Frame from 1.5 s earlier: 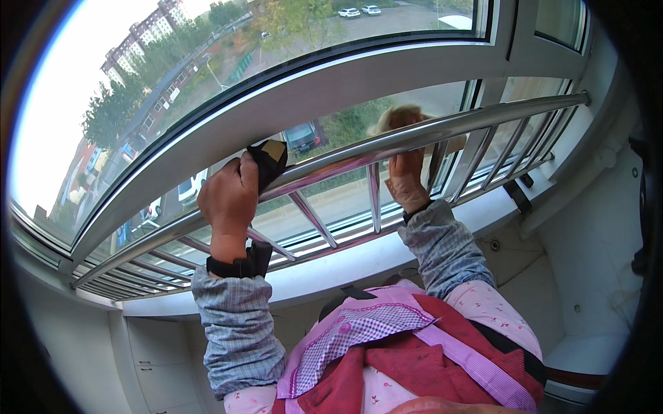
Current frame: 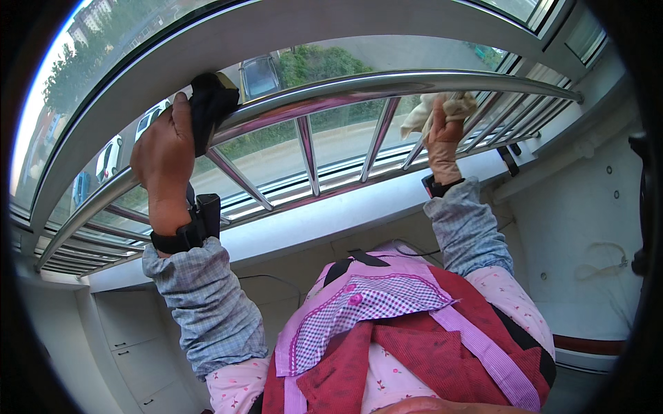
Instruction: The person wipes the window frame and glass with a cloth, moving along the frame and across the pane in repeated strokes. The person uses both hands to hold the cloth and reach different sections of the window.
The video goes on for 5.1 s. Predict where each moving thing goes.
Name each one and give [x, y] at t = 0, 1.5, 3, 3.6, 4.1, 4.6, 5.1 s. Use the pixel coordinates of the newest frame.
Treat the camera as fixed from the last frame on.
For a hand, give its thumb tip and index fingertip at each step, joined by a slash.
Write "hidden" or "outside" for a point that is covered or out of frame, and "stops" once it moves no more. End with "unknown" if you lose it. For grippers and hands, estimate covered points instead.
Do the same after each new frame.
beige cloth: [433, 111] [363, 179] [332, 136] [335, 153] [422, 133] [386, 144] [434, 61]
black cloth with yellow patches: [212, 103] [191, 120] [211, 113] [207, 113] [201, 115] [203, 117] [217, 112]
left hand: [179, 96]/[180, 116] [175, 120]/[161, 124] [185, 110]/[180, 114] [184, 97]/[175, 125] [181, 101]/[170, 125] [179, 103]/[172, 125] [188, 101]/[184, 130]
right hand: [432, 108]/[439, 100] [357, 181]/[359, 168] [326, 133]/[322, 127] [345, 144]/[337, 145] [429, 136]/[429, 127] [382, 137]/[388, 128] [432, 76]/[424, 57]

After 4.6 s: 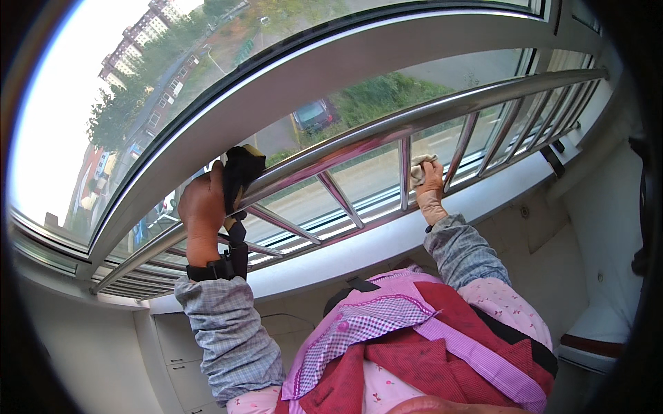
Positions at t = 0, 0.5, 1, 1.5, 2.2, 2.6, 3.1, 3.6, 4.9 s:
beige cloth: [422, 169] [449, 77] [439, 79] [438, 161] [294, 206] [321, 227] [300, 208] [333, 221] [294, 223]
black cloth with yellow patches: [241, 171] [252, 166] [253, 161] [254, 174] [185, 207] [184, 205] [186, 204] [188, 205] [171, 213]
left hand: [216, 164]/[216, 179] [223, 162]/[226, 183] [228, 156]/[232, 179] [237, 174]/[235, 180] [162, 209]/[167, 214] [162, 209]/[169, 214] [164, 208]/[172, 213] [165, 207]/[173, 213] [153, 218]/[162, 222]
right hand: [416, 162]/[422, 152] [450, 94]/[439, 75] [437, 98]/[432, 78] [428, 167]/[438, 155] [290, 222]/[292, 200] [311, 230]/[313, 215] [286, 210]/[297, 200] [325, 227]/[329, 213] [290, 226]/[294, 217]

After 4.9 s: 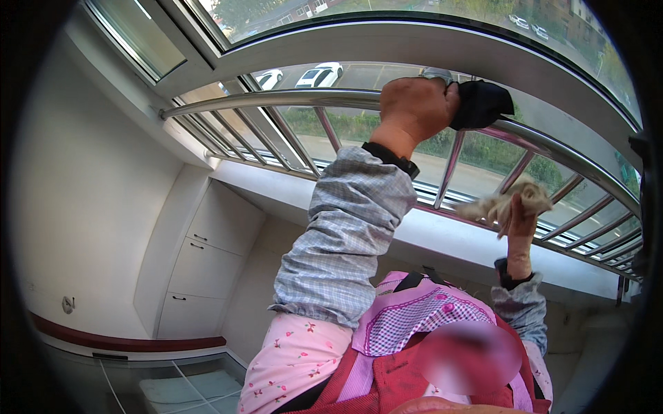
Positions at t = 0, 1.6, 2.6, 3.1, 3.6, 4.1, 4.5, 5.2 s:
beige cloth: [515, 203] [583, 157] [619, 192] [628, 184] hidden hidden hidden hidden
black cloth with yellow patches: [481, 105] [479, 108] [452, 105] [455, 106] [462, 109] [461, 110] [456, 109] [466, 114]
left hand: [453, 86]/[436, 97] [451, 87]/[433, 97] [432, 84]/[418, 94] [435, 87]/[420, 97] [441, 89]/[425, 97] [440, 91]/[426, 99] [436, 89]/[422, 96] [443, 92]/[429, 99]
right hand: [512, 203]/[515, 197] [558, 149]/[569, 147] [606, 175]/[611, 184] [622, 181]/[629, 178] unknown

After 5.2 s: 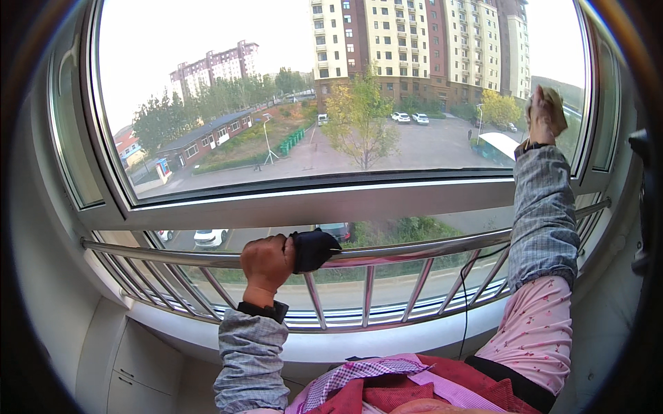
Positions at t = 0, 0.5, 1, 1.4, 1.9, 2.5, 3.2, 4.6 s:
beige cloth: [546, 107] [253, 37] [381, 25] [505, 101] [184, 68] [229, 209] [235, 296] [221, 137]
black cloth with yellow patches: [314, 250] [322, 250] [287, 243] [222, 243] [222, 243] [224, 274] [275, 338] [340, 253]
left hand: [290, 240]/[283, 247] [299, 241]/[290, 247] [255, 233]/[255, 242] [196, 232]/[199, 239] [197, 235]/[199, 241] [215, 277]/[212, 262] [248, 305]/[245, 286] [233, 142]/[225, 124]
right hand: [529, 85]/[528, 97] [219, 67]/[226, 60] [373, 45]/[365, 26] [491, 77]/[499, 72] [182, 92]/[173, 83] [233, 198]/[227, 193] [264, 355]/[266, 301] [337, 237]/[351, 227]

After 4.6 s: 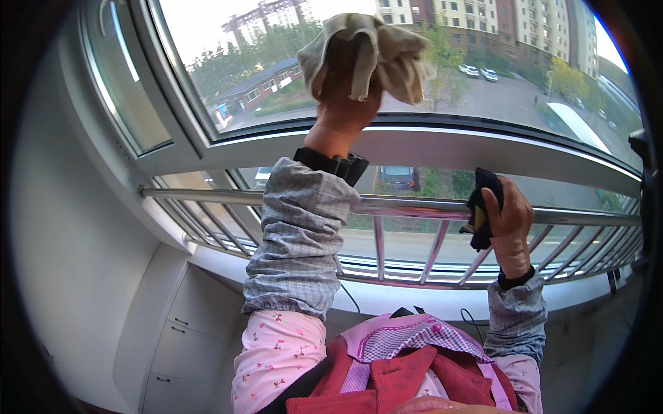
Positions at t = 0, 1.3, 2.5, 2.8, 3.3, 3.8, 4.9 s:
beige cloth: [363, 54] outside [322, 198] [434, 203] [263, 188] [281, 191] [297, 191]
black cloth with yellow patches: [484, 207] [480, 210] [480, 209] [480, 209] [481, 210] [484, 209] [544, 217]
left hand: [377, 62]/[371, 38] outside [329, 211]/[337, 189] [442, 225]/[451, 191] [269, 190]/[258, 177] [286, 194]/[276, 181] [303, 192]/[292, 186]
right hand: [485, 189]/[496, 179] [482, 192]/[496, 187] [480, 193]/[494, 183] [480, 193]/[494, 183] [480, 194]/[494, 183] [485, 192]/[498, 181] [560, 187]/[565, 192]

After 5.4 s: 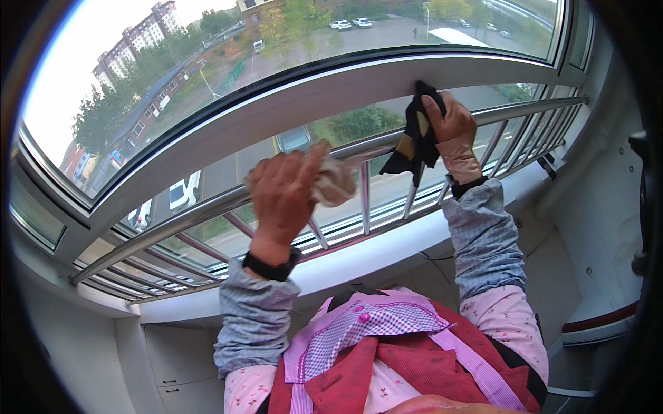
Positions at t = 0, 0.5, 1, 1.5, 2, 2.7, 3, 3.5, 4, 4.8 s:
beige cloth: [326, 179] [187, 225] [296, 186] [320, 178] [341, 171] [463, 131] [361, 214] [322, 222] [331, 220] [351, 205]
black cloth with yellow patches: [418, 135] [414, 134] [422, 136] [426, 136] [493, 119] stops
left hand: [317, 175]/[318, 147] [182, 232]/[172, 212] [279, 189]/[278, 169] [310, 174]/[300, 165] [321, 172]/[318, 150] [463, 152]/[467, 138] [360, 215]/[356, 205] [294, 232]/[303, 210] [326, 219]/[326, 208] [346, 186]/[355, 188]
right hand: [424, 98]/[436, 100] [421, 101]/[434, 100] [428, 100]/[439, 102] [431, 106]/[441, 106] [496, 86]/[497, 86] stops

